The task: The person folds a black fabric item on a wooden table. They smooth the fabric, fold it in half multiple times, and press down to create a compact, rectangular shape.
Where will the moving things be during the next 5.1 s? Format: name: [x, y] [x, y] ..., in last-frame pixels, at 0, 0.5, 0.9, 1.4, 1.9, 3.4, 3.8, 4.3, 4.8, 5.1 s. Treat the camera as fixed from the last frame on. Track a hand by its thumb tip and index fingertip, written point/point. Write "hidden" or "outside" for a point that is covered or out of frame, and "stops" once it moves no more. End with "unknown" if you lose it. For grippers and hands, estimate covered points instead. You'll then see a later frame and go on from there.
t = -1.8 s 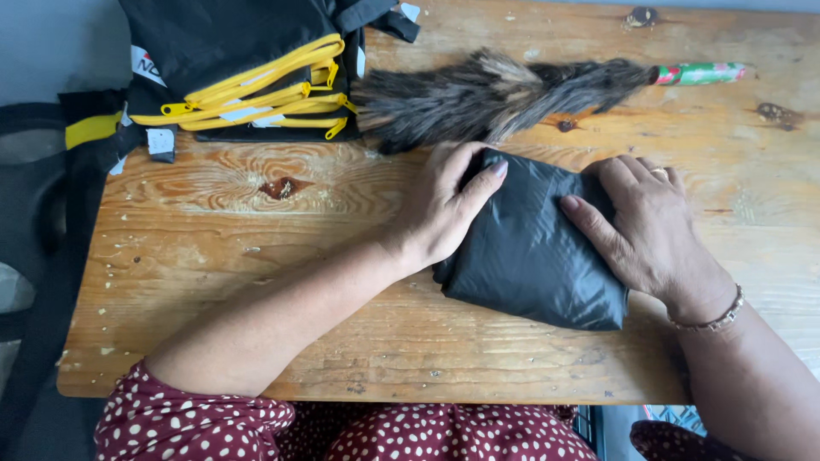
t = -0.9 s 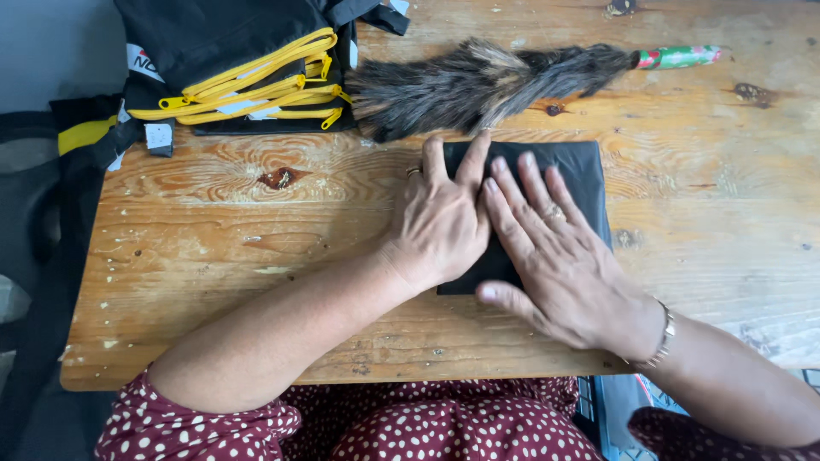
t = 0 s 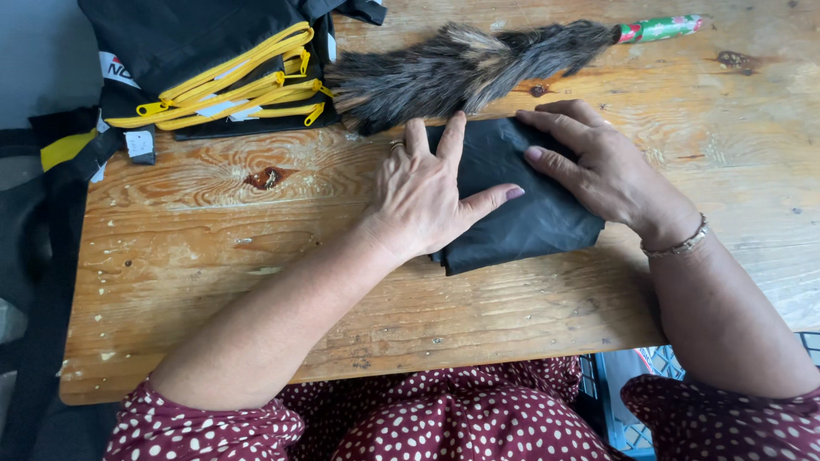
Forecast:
folded black fabric: [507, 195] [504, 200] [501, 200] [489, 199] [490, 197] [489, 198] [486, 202] [546, 173] [513, 177] [507, 188]
left hand: [516, 189]/[462, 107] [518, 210]/[501, 136] [529, 226]/[500, 139] [518, 225]/[499, 128] [531, 231]/[499, 123] [461, 159]/[444, 133] [494, 179]/[464, 167] [483, 235]/[508, 140] [456, 250]/[487, 158] [488, 230]/[507, 188]
right hand: [530, 159]/[525, 109] [514, 176]/[517, 125] [553, 151]/[553, 85] [489, 223]/[484, 132] [509, 195]/[495, 131] [520, 156]/[527, 101] [519, 163]/[539, 85] [565, 218]/[552, 141] [569, 274]/[540, 188] [560, 186]/[549, 116]

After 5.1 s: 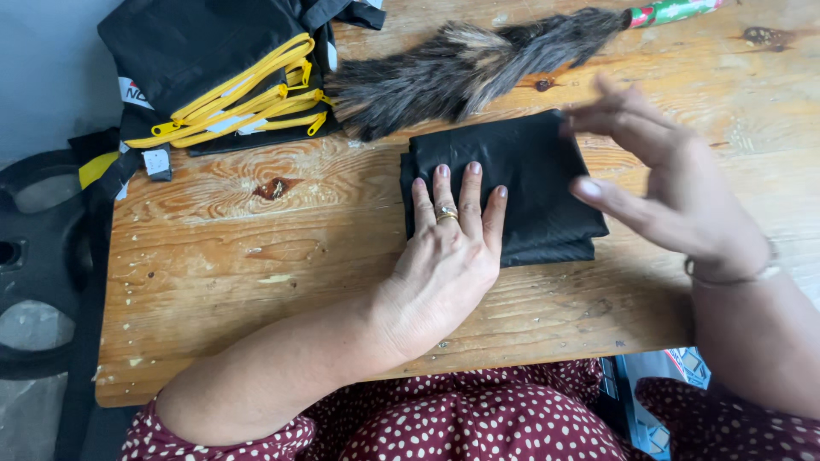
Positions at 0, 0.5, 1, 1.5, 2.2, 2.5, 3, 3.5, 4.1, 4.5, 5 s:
folded black fabric: [502, 192] [509, 193] [492, 182] [467, 227] [543, 157] [554, 157] [542, 144] [550, 179] [529, 221] [527, 222] [525, 184]
left hand: [485, 235]/[502, 191] [482, 235]/[499, 192] [505, 249]/[498, 191] [500, 208]/[446, 133] [494, 233]/[479, 137] [501, 224]/[484, 124] [509, 214]/[475, 113] [519, 294]/[529, 146] [536, 404]/[485, 227] [495, 264]/[488, 216] [492, 258]/[475, 135]
right hand: [550, 190]/[536, 118] [556, 148]/[587, 86] [537, 181]/[546, 120] [524, 235]/[525, 128] [597, 229]/[670, 83] [592, 197]/[616, 110] [609, 204]/[684, 80] [607, 231]/[589, 168] [559, 281]/[542, 222] [548, 269]/[648, 78] [543, 254]/[581, 113]

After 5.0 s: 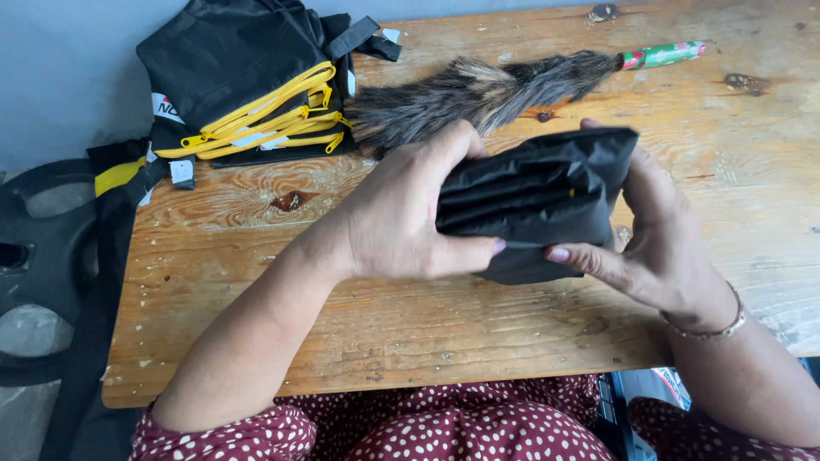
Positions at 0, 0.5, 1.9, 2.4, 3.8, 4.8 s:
folded black fabric: [538, 202] [517, 212] [488, 224] [490, 226] [496, 223] [494, 215]
left hand: [507, 268]/[498, 155] [492, 186]/[473, 135] [457, 151]/[433, 153] [542, 249]/[502, 151] [542, 268]/[517, 172] [529, 209]/[476, 137]
right hand: [552, 269]/[590, 143] [536, 264]/[534, 113] [470, 248]/[480, 164] [483, 250]/[477, 168] [563, 206]/[562, 211] [541, 203]/[533, 151]

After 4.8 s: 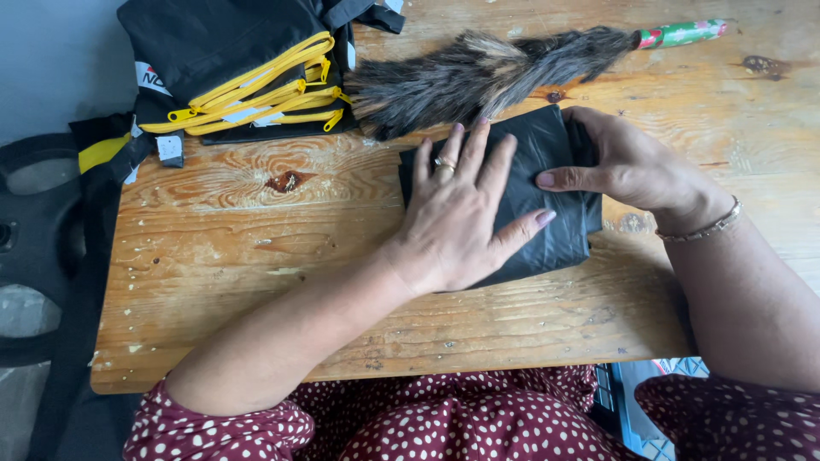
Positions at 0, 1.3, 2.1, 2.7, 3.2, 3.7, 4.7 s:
folded black fabric: [502, 199] [590, 198] [545, 140] [537, 130] [561, 173] [529, 158] [508, 187]
left hand: [543, 193]/[486, 115] [532, 234]/[523, 161] [482, 125]/[477, 100] [523, 190]/[459, 105] [525, 237]/[500, 152] [510, 165]/[468, 111] [500, 143]/[493, 139]
right hand: [552, 187]/[544, 132] [616, 230]/[602, 153] [576, 193]/[567, 85] [562, 201]/[656, 57] [599, 188]/[622, 165] [552, 200]/[587, 85] [569, 122]/[540, 127]

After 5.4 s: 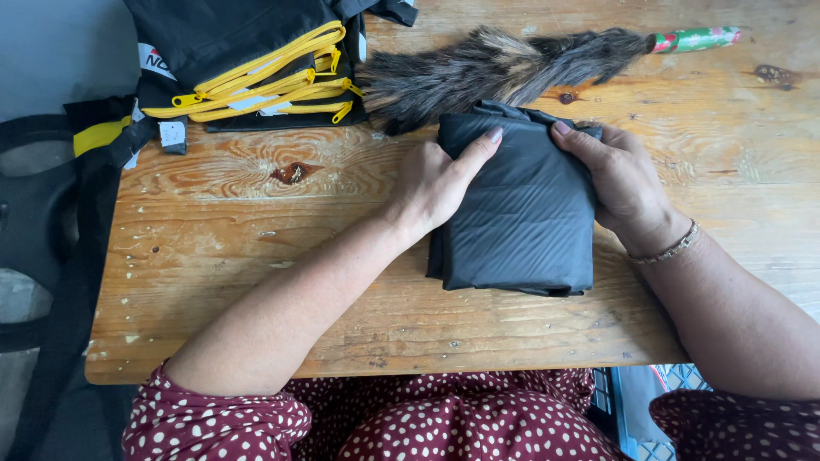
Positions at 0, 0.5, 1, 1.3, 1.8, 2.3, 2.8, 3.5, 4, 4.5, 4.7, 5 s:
left hand: [517, 130]/[461, 132] [498, 148]/[436, 95] [487, 133]/[435, 101] [496, 138]/[427, 109] [492, 143]/[437, 114] [491, 145]/[448, 122] [490, 141]/[446, 128] [565, 235]/[544, 140] [565, 238]/[542, 144] stops
right hand: [547, 122]/[557, 143] [562, 151]/[592, 80] [487, 198]/[521, 116] [481, 203]/[507, 129] [458, 242]/[492, 136] [477, 285]/[504, 145] [484, 248]/[504, 140] [502, 240]/[503, 151] stops

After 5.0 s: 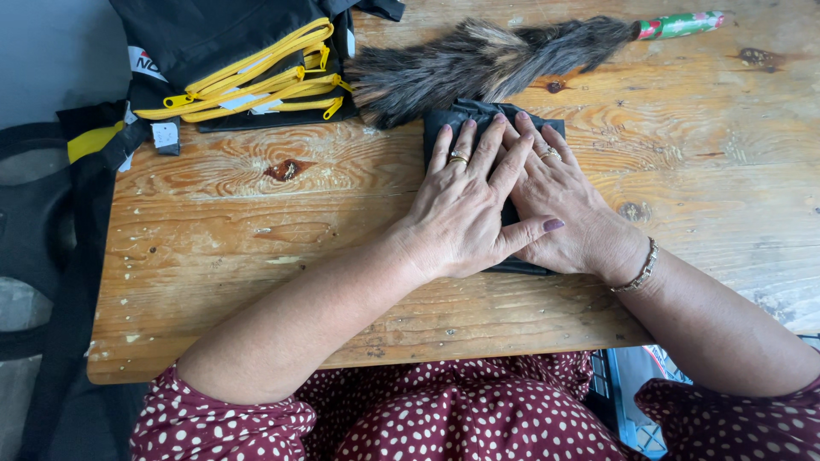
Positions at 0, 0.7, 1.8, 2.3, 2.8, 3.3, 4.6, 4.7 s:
folded black fabric: [495, 187] [495, 187] [494, 187] [494, 187] [494, 187] [494, 178] [563, 128] [564, 134]
left hand: [554, 226]/[530, 130] [554, 225]/[529, 130] [554, 223]/[526, 129] [554, 222]/[528, 130] [553, 221]/[528, 128] [472, 144]/[421, 107] [508, 190]/[475, 115] [509, 194]/[474, 120]
right hand: [496, 227]/[489, 137] [495, 231]/[484, 138] [496, 228]/[483, 138] [497, 228]/[483, 137] [495, 232]/[481, 137] [489, 202]/[496, 124] [575, 185]/[602, 87] [577, 189]/[601, 87]

